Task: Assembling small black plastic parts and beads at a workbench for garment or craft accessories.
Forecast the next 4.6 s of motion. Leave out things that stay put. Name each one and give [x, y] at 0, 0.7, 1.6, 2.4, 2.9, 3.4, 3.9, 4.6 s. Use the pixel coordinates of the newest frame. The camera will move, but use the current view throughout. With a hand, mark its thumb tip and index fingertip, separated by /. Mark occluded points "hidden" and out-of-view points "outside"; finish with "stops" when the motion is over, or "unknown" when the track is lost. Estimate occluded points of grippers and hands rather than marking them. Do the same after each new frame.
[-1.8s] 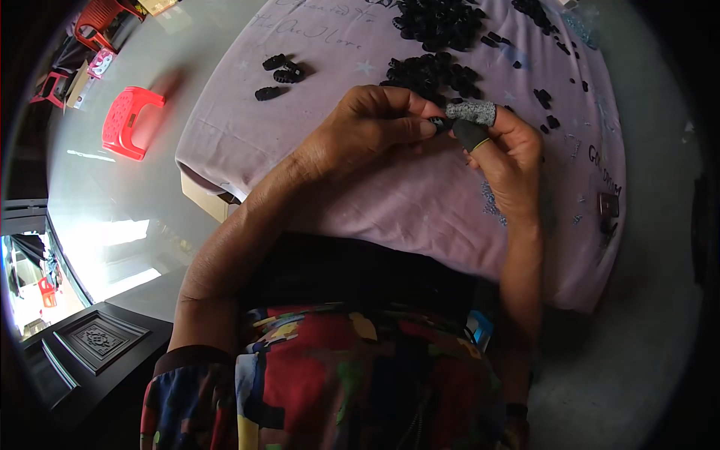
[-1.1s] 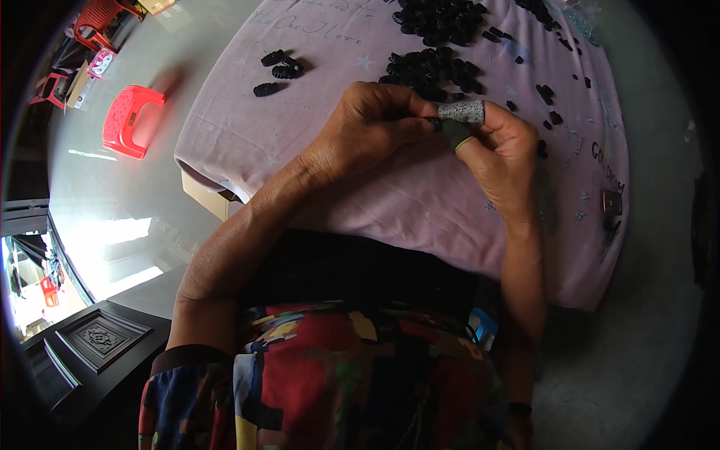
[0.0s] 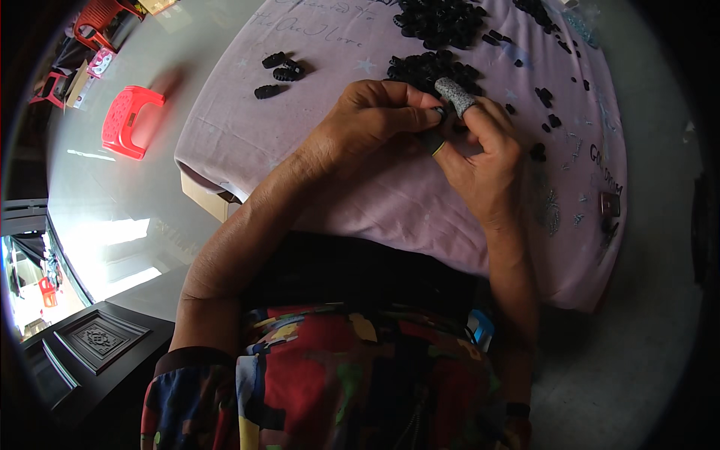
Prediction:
small black claw clip: [443, 112] [446, 117] [365, 61] [300, 65] stops
left hand: [435, 113]/[443, 112] [438, 120]/[442, 127] [351, 72]/[357, 66] [420, 115]/[437, 102] [480, 158]/[482, 147] [456, 110]/[460, 98] [427, 108]/[441, 91] [447, 117]/[456, 98]
right hand: [436, 132]/[445, 96] [455, 133]/[456, 112] [472, 133]/[479, 128] [515, 112]/[521, 119] [513, 113]/[517, 122] [490, 123]/[482, 119] [487, 123]/[484, 112] [495, 121]/[489, 110]

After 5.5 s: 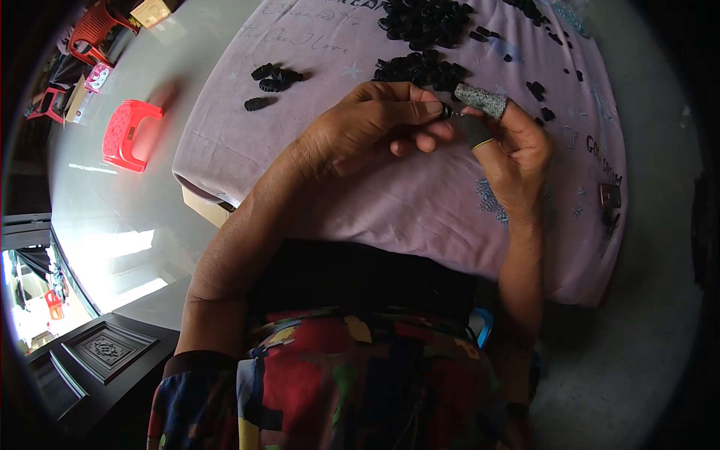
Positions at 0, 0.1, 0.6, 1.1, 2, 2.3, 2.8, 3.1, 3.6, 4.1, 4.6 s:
black plastic clip half: [446, 111] [446, 115] [448, 117] [393, 86] [419, 112] [422, 115] [425, 120] stops
black plastic clip half: hidden hidden hidden hidden [457, 112] [448, 109] [434, 118] stops
left hand: [436, 103]/[438, 108] [437, 107]/[439, 112] [436, 109]/[446, 109] [380, 82]/[395, 86] [408, 109]/[422, 104] [412, 114]/[426, 109] [417, 120]/[429, 115] [419, 125]/[429, 118] [420, 125]/[427, 117] [420, 128]/[425, 122] [418, 129]/[422, 123]
right hand: [467, 119]/[467, 103] [466, 122]/[465, 105] [467, 124]/[461, 96] [476, 118]/[463, 94] [465, 124]/[462, 106] [458, 113]/[451, 104] [449, 117]/[440, 113] [447, 118]/[440, 114] [450, 124]/[452, 133] [448, 129]/[453, 136] [441, 130]/[445, 136]

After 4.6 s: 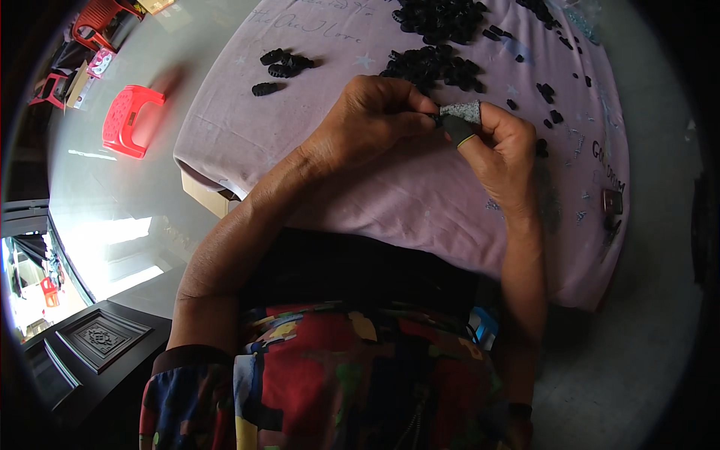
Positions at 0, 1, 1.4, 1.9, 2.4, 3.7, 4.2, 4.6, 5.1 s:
black plastic clip half: [438, 119] [440, 105] [445, 101] [450, 106] [453, 101] [447, 104] [453, 101] [373, 57] [328, 50]
black plastic clip half: [447, 113] [446, 103] [452, 97] hidden hidden hidden hidden hidden hidden
left hand: [430, 122]/[434, 117] [429, 108]/[436, 104] [437, 103]/[445, 101] [442, 113]/[448, 112] [443, 109]/[451, 111] [442, 104]/[449, 114] [437, 95]/[446, 107] [360, 69]/[364, 59] [310, 58]/[314, 37]
right hand: [454, 125]/[457, 130] [451, 119]/[458, 114] [448, 126]/[461, 104] [453, 123]/[462, 99] [448, 124]/[457, 97] [464, 121]/[458, 105] [463, 119]/[462, 99] [468, 117]/[481, 109] [524, 110]/[529, 107]

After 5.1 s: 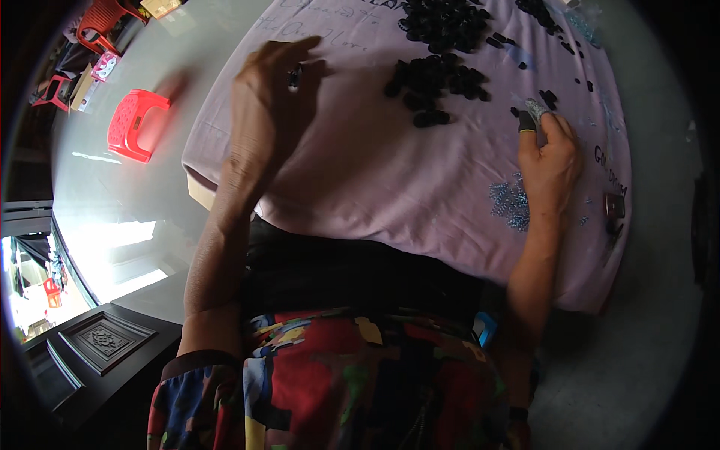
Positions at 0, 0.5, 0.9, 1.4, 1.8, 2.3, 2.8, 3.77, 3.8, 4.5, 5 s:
black plastic clip half: [337, 59] [297, 55] stops
black plastic clip half: [431, 118] [431, 118] [431, 118] [431, 118] [431, 118] [422, 115] [415, 113] [456, 125] [457, 124] [448, 106] [450, 116]
left hand: [319, 67]/[323, 46] [419, 133]/[432, 117] [440, 126]/[451, 113] [494, 183]/[499, 176] [487, 166]/[487, 154] [466, 120]/[465, 108] [408, 122]/[416, 101] [448, 120]/[456, 120] [449, 119]/[457, 119] [442, 106]/[449, 104] [445, 120]/[449, 113]
right hand: [528, 118]/[532, 115] [498, 121]/[488, 105] [529, 122]/[531, 123] [533, 118]/[536, 124] [523, 120]/[527, 130] [497, 132]/[495, 133] [483, 130]/[484, 128] [475, 126]/[469, 113] [475, 126]/[469, 113] [496, 118]/[492, 107] [489, 113]/[478, 104]

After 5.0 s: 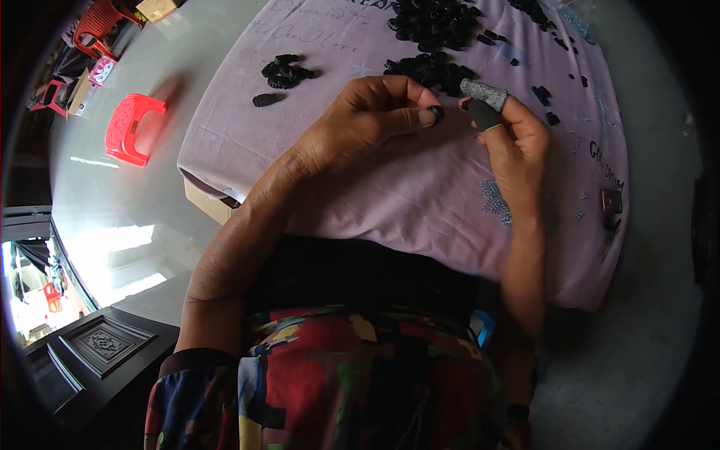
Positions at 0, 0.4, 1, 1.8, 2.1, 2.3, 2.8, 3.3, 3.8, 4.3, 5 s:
black plastic clip half: [466, 103] [451, 113] [449, 119] hidden hidden hidden hidden hidden hidden [444, 116] [446, 123]
left hand: [433, 118]/[438, 112] [434, 120]/[441, 112] [435, 124]/[442, 118] [430, 130]/[435, 120] [428, 132]/[431, 121] [425, 130]/[429, 121] [429, 123]/[433, 110] [425, 132]/[430, 118] [426, 127]/[430, 116] stops
right hand: [478, 110]/[467, 101] [465, 118]/[456, 105] [464, 122]/[456, 106] [457, 129]/[450, 114] [455, 131]/[448, 116] [454, 132]/[451, 123] [457, 125]/[452, 113] [457, 133]/[456, 129] [456, 125]/[461, 127] [458, 120]/[457, 112] [461, 125]/[454, 110]

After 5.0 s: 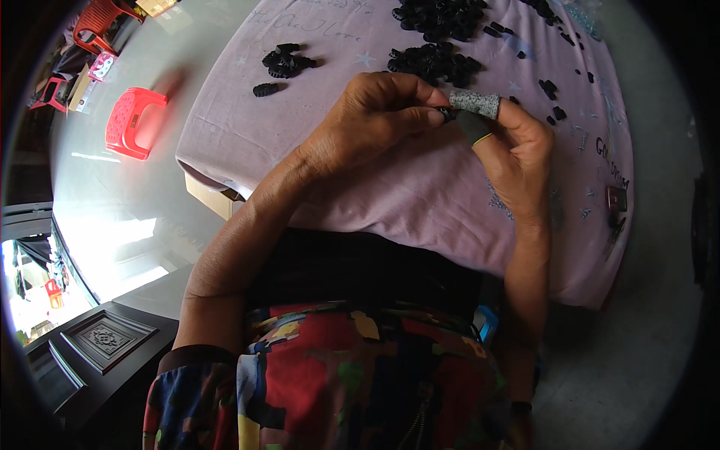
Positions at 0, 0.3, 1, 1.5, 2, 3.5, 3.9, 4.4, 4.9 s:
black plastic clip half: [452, 114] [452, 116] hidden hidden [452, 99] hidden hidden hidden hidden
left hand: [436, 116]/[444, 108] [438, 119]/[444, 111] [435, 114]/[443, 105] [436, 114]/[443, 108] [438, 107]/[445, 102] [441, 111]/[447, 107] [446, 110]/[451, 109] stops
right hand: [468, 116]/[461, 101] [465, 121]/[459, 106] [459, 118]/[460, 101] [461, 120]/[465, 118] [448, 127]/[456, 96] unknown

